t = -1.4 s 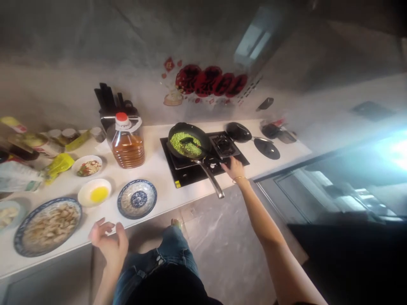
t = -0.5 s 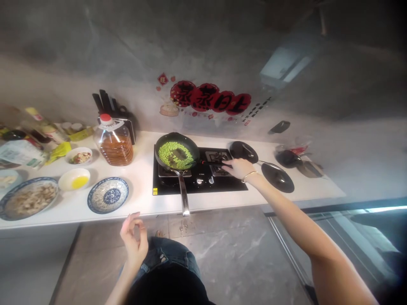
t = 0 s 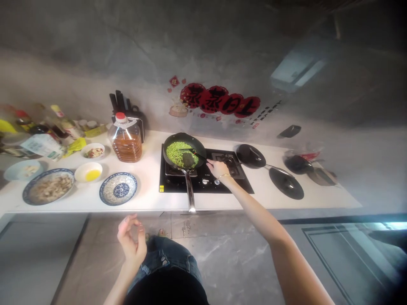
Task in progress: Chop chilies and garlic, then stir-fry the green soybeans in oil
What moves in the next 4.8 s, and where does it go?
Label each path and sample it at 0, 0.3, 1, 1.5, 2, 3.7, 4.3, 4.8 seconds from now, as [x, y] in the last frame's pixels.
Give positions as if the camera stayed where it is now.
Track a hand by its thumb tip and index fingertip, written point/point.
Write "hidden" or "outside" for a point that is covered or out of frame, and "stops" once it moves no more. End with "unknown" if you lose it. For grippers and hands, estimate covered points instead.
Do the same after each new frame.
black spatula: [199, 158] [188, 157] [201, 163] [201, 153] [207, 162] [205, 152] [202, 154] [205, 158]
left hand: [139, 225]/[131, 218] [141, 225]/[135, 218] [147, 221]/[144, 213] [151, 219]/[147, 209] [141, 225]/[129, 216] [196, 242]/[189, 236] [192, 238]/[185, 230] [190, 235]/[183, 226]
right hand: [207, 164]/[206, 160] [198, 162]/[196, 160] [213, 168]/[211, 163] [214, 159]/[211, 157] [223, 172]/[220, 167] [216, 154]/[212, 153] [209, 154]/[206, 151] [220, 160]/[214, 157]

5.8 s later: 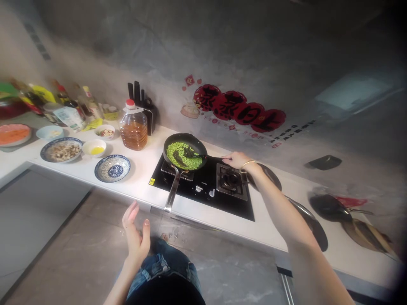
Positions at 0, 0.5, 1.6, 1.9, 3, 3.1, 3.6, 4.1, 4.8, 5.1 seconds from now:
black spatula: [206, 156] [198, 154] [198, 155] [204, 161] [194, 159] [200, 162] [191, 155] [201, 154] [196, 151] [193, 157]
left hand: [146, 220]/[139, 207] [149, 220]/[143, 208] [146, 225]/[137, 212] [148, 224]/[140, 211] [135, 221]/[127, 208] [134, 219]/[127, 206] [117, 216]/[110, 203] [122, 215]/[113, 202] [134, 220]/[125, 208] [134, 221]/[124, 208]
right hand: [223, 160]/[219, 160] [205, 158]/[203, 156] [208, 162]/[206, 159] [217, 167]/[215, 165] [209, 164]/[206, 163] [215, 168]/[211, 169] [198, 162]/[198, 159] [216, 158]/[213, 160] [201, 155]/[199, 154] [207, 162]/[203, 160]

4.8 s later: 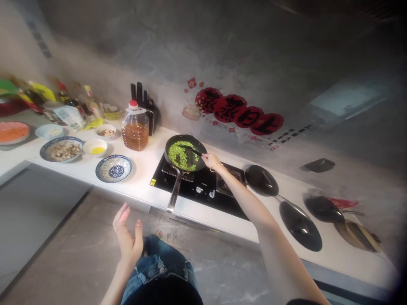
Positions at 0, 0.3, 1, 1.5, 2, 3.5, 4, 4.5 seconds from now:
black spatula: [197, 152] [195, 158] [201, 155] [205, 161] [188, 157] [203, 168] [195, 159] [204, 165]
left hand: [139, 221]/[130, 208] [138, 222]/[129, 209] [142, 220]/[134, 207] [144, 217]/[138, 204] [140, 218]/[132, 206] [150, 213]/[144, 200] [148, 213]/[142, 201] [163, 207]/[162, 202]
right hand: [203, 157]/[201, 155] [208, 164]/[205, 161] [211, 157]/[208, 155] [222, 168]/[218, 168] [197, 161]/[194, 159] [218, 172]/[214, 169] [204, 165]/[202, 162] [223, 167]/[220, 167]

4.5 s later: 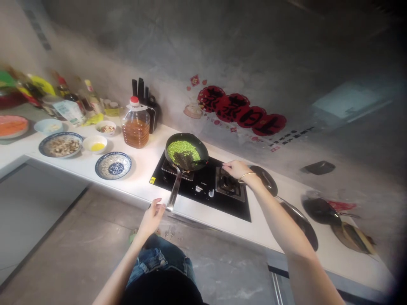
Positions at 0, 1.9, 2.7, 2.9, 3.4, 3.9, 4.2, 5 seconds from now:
black spatula: [204, 164] [195, 171] [198, 170] [203, 167] [202, 165] [203, 167] [202, 159] [191, 164]
small blue-and-white patterned dish: [113, 165] [113, 165] [113, 165] [113, 165] [113, 165] [113, 165] [114, 164] [108, 150]
left hand: [162, 205]/[161, 200] [160, 203]/[159, 204] [164, 199]/[164, 201] [173, 199]/[173, 204] [151, 208]/[151, 208] [106, 183]/[101, 181] [110, 174]/[108, 170] [100, 161]/[93, 151]
right hand: [224, 167]/[221, 166] [198, 186]/[199, 188] [204, 178]/[204, 176] [218, 172]/[217, 169] [218, 167]/[217, 167] [220, 174]/[224, 176] [209, 164]/[209, 165] [197, 166]/[198, 167]

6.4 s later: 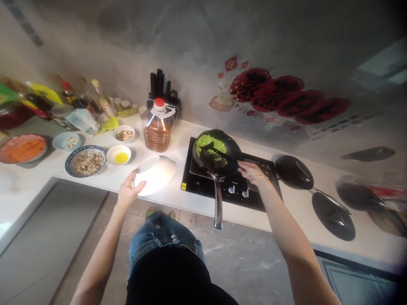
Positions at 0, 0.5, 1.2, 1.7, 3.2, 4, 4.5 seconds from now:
black spatula: [226, 158] [226, 161] [243, 176] [227, 174] [236, 150] [237, 160] [238, 167]
small blue-and-white patterned dish: [155, 175] [167, 168] [185, 158] [191, 156] [169, 163] [174, 164] [183, 160]
right hand: [236, 163]/[236, 162] [237, 167]/[236, 166] [262, 192]/[254, 187] [251, 202]/[245, 188] [247, 156]/[247, 156] unknown

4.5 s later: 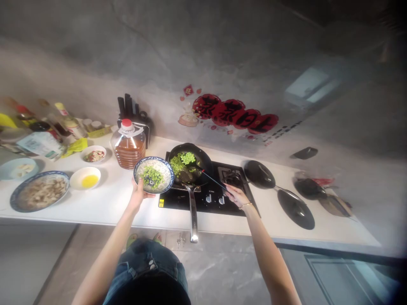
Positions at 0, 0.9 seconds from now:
small blue-and-white patterned dish: [154, 175] [162, 171]
left hand: [143, 176]/[137, 173] [151, 172]/[146, 170]
right hand: [225, 187]/[220, 185] [226, 196]/[223, 188]

